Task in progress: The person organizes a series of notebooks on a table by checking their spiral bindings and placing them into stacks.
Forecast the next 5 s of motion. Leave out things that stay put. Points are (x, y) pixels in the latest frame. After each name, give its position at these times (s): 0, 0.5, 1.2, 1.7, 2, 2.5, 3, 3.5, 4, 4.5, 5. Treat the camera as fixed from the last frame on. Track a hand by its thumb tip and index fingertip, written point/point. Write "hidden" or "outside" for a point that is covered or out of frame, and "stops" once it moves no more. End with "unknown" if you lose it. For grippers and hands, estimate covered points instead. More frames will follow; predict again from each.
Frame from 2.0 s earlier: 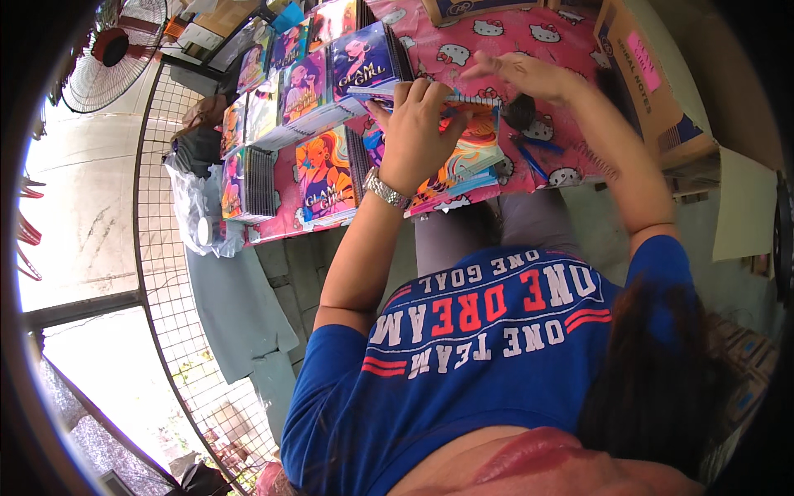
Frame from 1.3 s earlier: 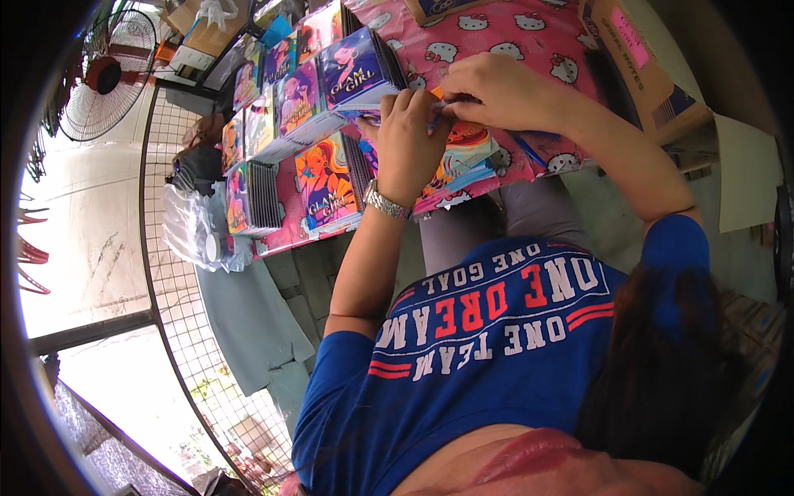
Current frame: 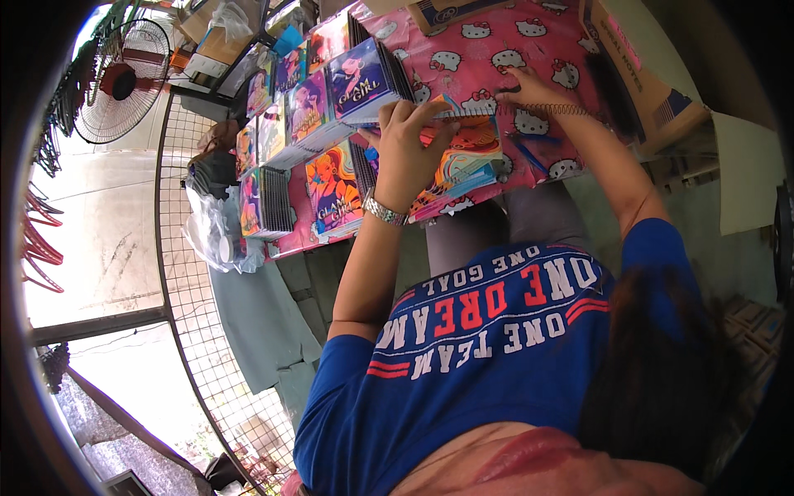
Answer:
dark green rubber pad: (509, 94) (510, 107) (510, 107) (495, 91) (456, 122) (449, 102) (408, 117) (398, 115) (401, 93) (507, 93) (507, 93)
blue-handled pliers: (531, 149) (531, 149) (531, 149) (531, 149) (531, 149) (531, 149) (531, 149) (531, 149) (531, 149) (531, 149) (412, 147)
orange Glam Girl notebook: (437, 128) (416, 140) (427, 148) (423, 149) (412, 147) (414, 150) (400, 151) (405, 153) (431, 144) (392, 132) (374, 122)
black spiral coil: (511, 108) (496, 110) (498, 140) (515, 167) (506, 149) (509, 139) (476, 135) (473, 130) (469, 125) (410, 95) (399, 76)
left hand: (454, 129)/(442, 108) (437, 128)/(423, 114) (444, 145)/(438, 124) (436, 151)/(422, 128) (442, 148)/(422, 132) (425, 143)/(407, 124) (429, 140)/(402, 119) (394, 137)/(375, 117) (405, 132)/(392, 117) (370, 131)/(367, 133) (370, 127)/(366, 127)
right hand: (495, 88)/(503, 65) (488, 116)/(487, 103) (481, 146)/(475, 133) (482, 99)/(493, 84) (479, 133)/(452, 120) (468, 114)/(423, 107) (451, 118)/(409, 113) (425, 121)/(399, 108) (420, 82)/(384, 90) (507, 115)/(518, 78) (434, 162)/(422, 117)

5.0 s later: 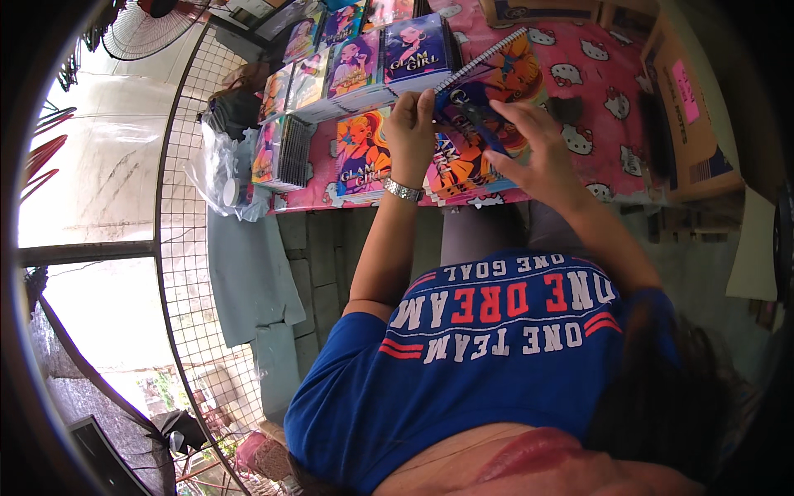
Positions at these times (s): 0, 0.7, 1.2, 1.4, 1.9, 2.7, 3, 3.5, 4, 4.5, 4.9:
dark green rubber pad: (564, 109) (564, 109) (564, 109) (564, 109) (564, 109) (564, 109) (564, 109) (556, 102) (548, 105) (545, 111) (526, 94)
blue-handled pliers: (484, 128) (492, 131) (567, 171) stops
orange Glam Girl notebook: (486, 87) (434, 95) (375, 150) (366, 154) stops
orange Glam Girl notebook: (471, 154) (471, 154) (471, 154) (471, 154) (485, 141) (490, 116) (485, 116) (465, 120) (480, 127) stops
black spiral coil: (479, 58) (433, 82) (391, 148) (389, 152) hidden hidden hidden hidden hidden hidden hidden
black spiral coil: hidden hidden hidden hidden (614, 76) (543, 125) (542, 130) (545, 152) (548, 164) (548, 160) (546, 153)
left hand: (436, 97)/(430, 97) (382, 100)/(375, 88) (372, 132)/(363, 113) (361, 157)/(347, 142) (475, 105)/(472, 99) (487, 121)/(484, 102) (509, 127)/(516, 103) (495, 142)/(496, 128) (513, 151)/(498, 122) (514, 149)/(493, 119) (483, 137)/(465, 108)
right hand: (495, 150)/(498, 103) (487, 158)/(482, 112) (591, 134)/(596, 115) (633, 121)/(642, 115) (611, 68)/(609, 62) (542, 122)/(525, 108) (534, 123)/(533, 91) (546, 97)/(563, 86) (558, 111)/(524, 105) (543, 123)/(511, 113) (531, 115)/(493, 103)

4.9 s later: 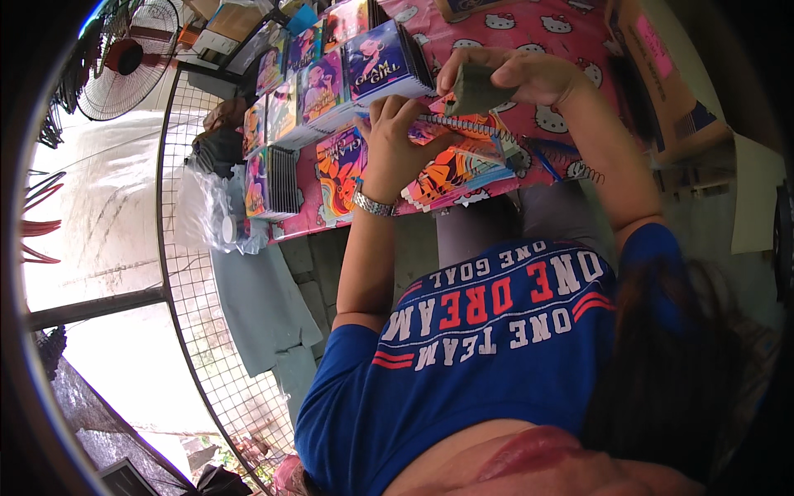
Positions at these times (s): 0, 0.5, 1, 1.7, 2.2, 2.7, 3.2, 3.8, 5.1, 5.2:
dark green rubber pad: (479, 88) (464, 96) (430, 99) (538, 96) (528, 94) stops
blue-handled pliers: (543, 154) (543, 154) (543, 154) (543, 154) (509, 121) (415, 135) (537, 119) (542, 151) stops
orange Glam Girl notebook: (437, 129) (455, 131) (458, 136) (458, 106) (436, 99) (442, 92) (343, 168) stops
orange Glam Girl notebook: (457, 161) (457, 161) (457, 161) (457, 161) (457, 161) (457, 161) (457, 161) (457, 161) (433, 143) (435, 141)
black spiral coil: (519, 140) (513, 127) (477, 124) (448, 84) (431, 68) (435, 71) (375, 160) (372, 163) hidden hidden
left hand: (452, 137)/(429, 112) (470, 137)/(440, 110) (417, 132)/(400, 111) (407, 112)/(399, 105) (397, 111)/(389, 108) (394, 121)/(388, 112) (315, 196)/(309, 190) (323, 195)/(316, 191) (478, 133)/(481, 114) (472, 135)/(478, 114)
right hand: (487, 108)/(450, 104) (487, 105)/(453, 103) (441, 111)/(423, 93) (521, 107)/(529, 81) (507, 134)/(509, 96) (433, 155)/(422, 118) (531, 131)/(535, 110) (605, 89)/(607, 79) (501, 123)/(488, 102) (499, 128)/(493, 105)

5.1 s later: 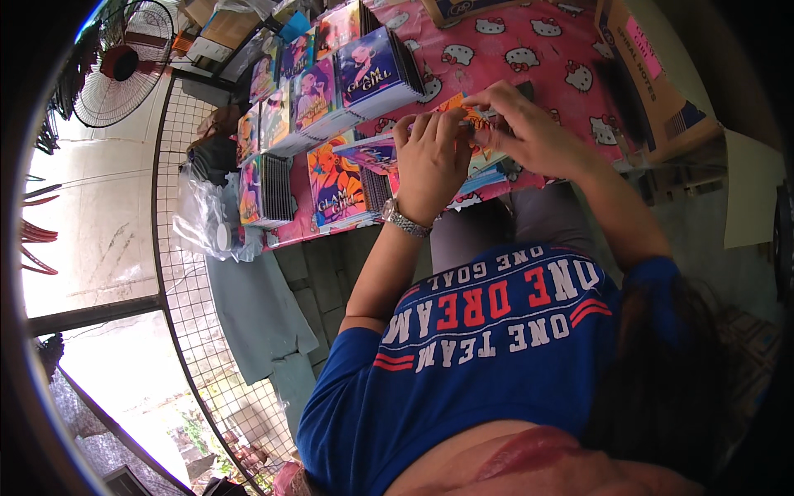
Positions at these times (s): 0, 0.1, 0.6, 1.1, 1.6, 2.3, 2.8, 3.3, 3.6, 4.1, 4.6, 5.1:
dark green rubber pad: (524, 93) (524, 93) (504, 95) (505, 102) (463, 121) (436, 115) (468, 98) (409, 107) (425, 100) (527, 91) stops
blue-handled pliers: (530, 151) (530, 151) (530, 151) (530, 151) (530, 151) (530, 151) (530, 151) (530, 151) (530, 151) (530, 150) (435, 161) (395, 145)
orange Glam Girl notebook: (409, 146) (412, 144) (408, 149) (420, 143) (422, 140) (427, 141) (439, 146) (444, 140) (443, 138) (440, 121) (434, 124) (426, 104)
black spiral coil: (491, 124) (493, 126) (516, 165) (519, 153) (511, 146) (503, 142) (493, 135) (467, 123) (459, 117) (428, 92) (435, 114) (417, 88)
left hand: (463, 136)/(464, 116) (457, 138)/(462, 116) (458, 155)/(450, 140) (468, 152)/(443, 129) (470, 153)/(442, 125) (434, 147)/(411, 122) (451, 144)/(421, 122) (406, 137)/(388, 121) (396, 137)/(386, 126) (387, 130)/(382, 128) (387, 145)/(376, 143) (374, 134)/(369, 125)
right hand: (485, 124)/(471, 103) (483, 129)/(476, 106) (499, 98)/(515, 80) (513, 107)/(479, 107) (487, 121)/(457, 114) (458, 119)/(434, 101) (467, 102)/(434, 102) (416, 107)/(397, 107) (438, 102)/(445, 99) (530, 162)/(532, 132) (453, 180)/(435, 132) (419, 175)/(399, 134)

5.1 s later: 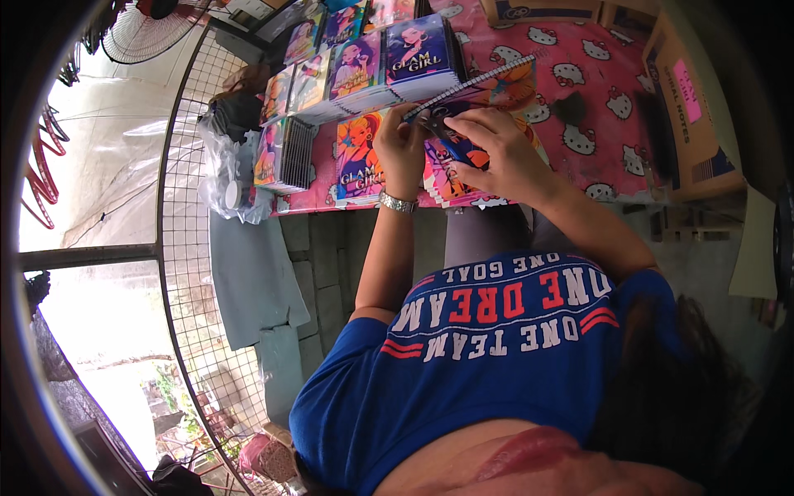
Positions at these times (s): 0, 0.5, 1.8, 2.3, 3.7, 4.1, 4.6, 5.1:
blue-handled pliers: (444, 131) (454, 160) (584, 168) stops
orange Glam Girl notebook: (476, 99) (456, 90) (370, 151) stops
orange Glam Girl notebook: (471, 156) (471, 156) (471, 156) (505, 132) (504, 108) (502, 109) stops
black spiral coil: (471, 82) (451, 80) hidden hidden hidden hidden hidden hidden
black spiral coil: hidden hidden hidden (604, 110) (551, 109) (546, 117) (539, 119) (539, 120)
left hand: (420, 117)/(416, 106) (408, 121)/(404, 110) (441, 106)/(435, 94) (460, 93)/(460, 84) (490, 111)/(484, 98) (506, 118)/(508, 98) (506, 115)/(505, 108) (500, 121)/(505, 104)
right hand: (461, 166)/(452, 122) (450, 159)/(437, 138) (628, 96)/(633, 90) (622, 106)/(622, 99) (546, 114)/(532, 98) (534, 120)/(528, 101) (521, 116)/(517, 105) (527, 121)/(523, 102)

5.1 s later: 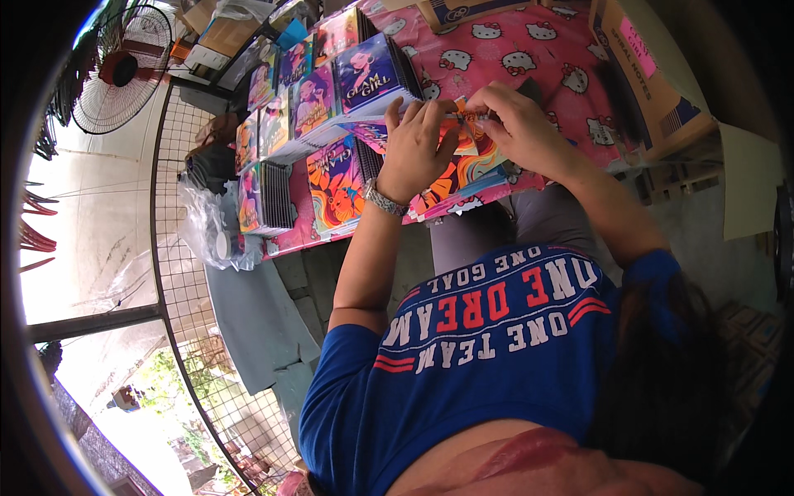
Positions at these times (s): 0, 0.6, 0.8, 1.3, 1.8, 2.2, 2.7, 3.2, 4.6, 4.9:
dark green rubber pad: (528, 92) (519, 100) (483, 80) (494, 111) (479, 113) (460, 100) hidden hidden (455, 108) (469, 93)
orange Glam Girl notebook: (412, 133) (417, 130) (408, 136) (430, 139) (431, 138) (431, 138) (432, 136) (424, 133) (451, 140) (453, 140)
black spiral coil: (489, 117) (536, 137) (520, 127) (535, 151) (515, 147) (505, 143) (506, 117) (504, 145) (502, 134) (507, 135)
left hand: (453, 127)/(453, 109) (450, 136)/(443, 119) (447, 141)/(428, 123) (469, 153)/(448, 123) (464, 154)/(440, 122) (440, 143)/(422, 117) (437, 140)/(415, 118) (434, 140)/(417, 117) (451, 138)/(429, 117) (455, 140)/(429, 114)
right hand: (478, 121)/(469, 103) (513, 105)/(517, 89) (492, 94)/(476, 83) (504, 131)/(472, 119) (504, 113)/(460, 109) (463, 100)/(432, 100) (447, 110)/(449, 101) (433, 129)/(429, 110) (472, 96)/(440, 96) (475, 103)/(435, 105)

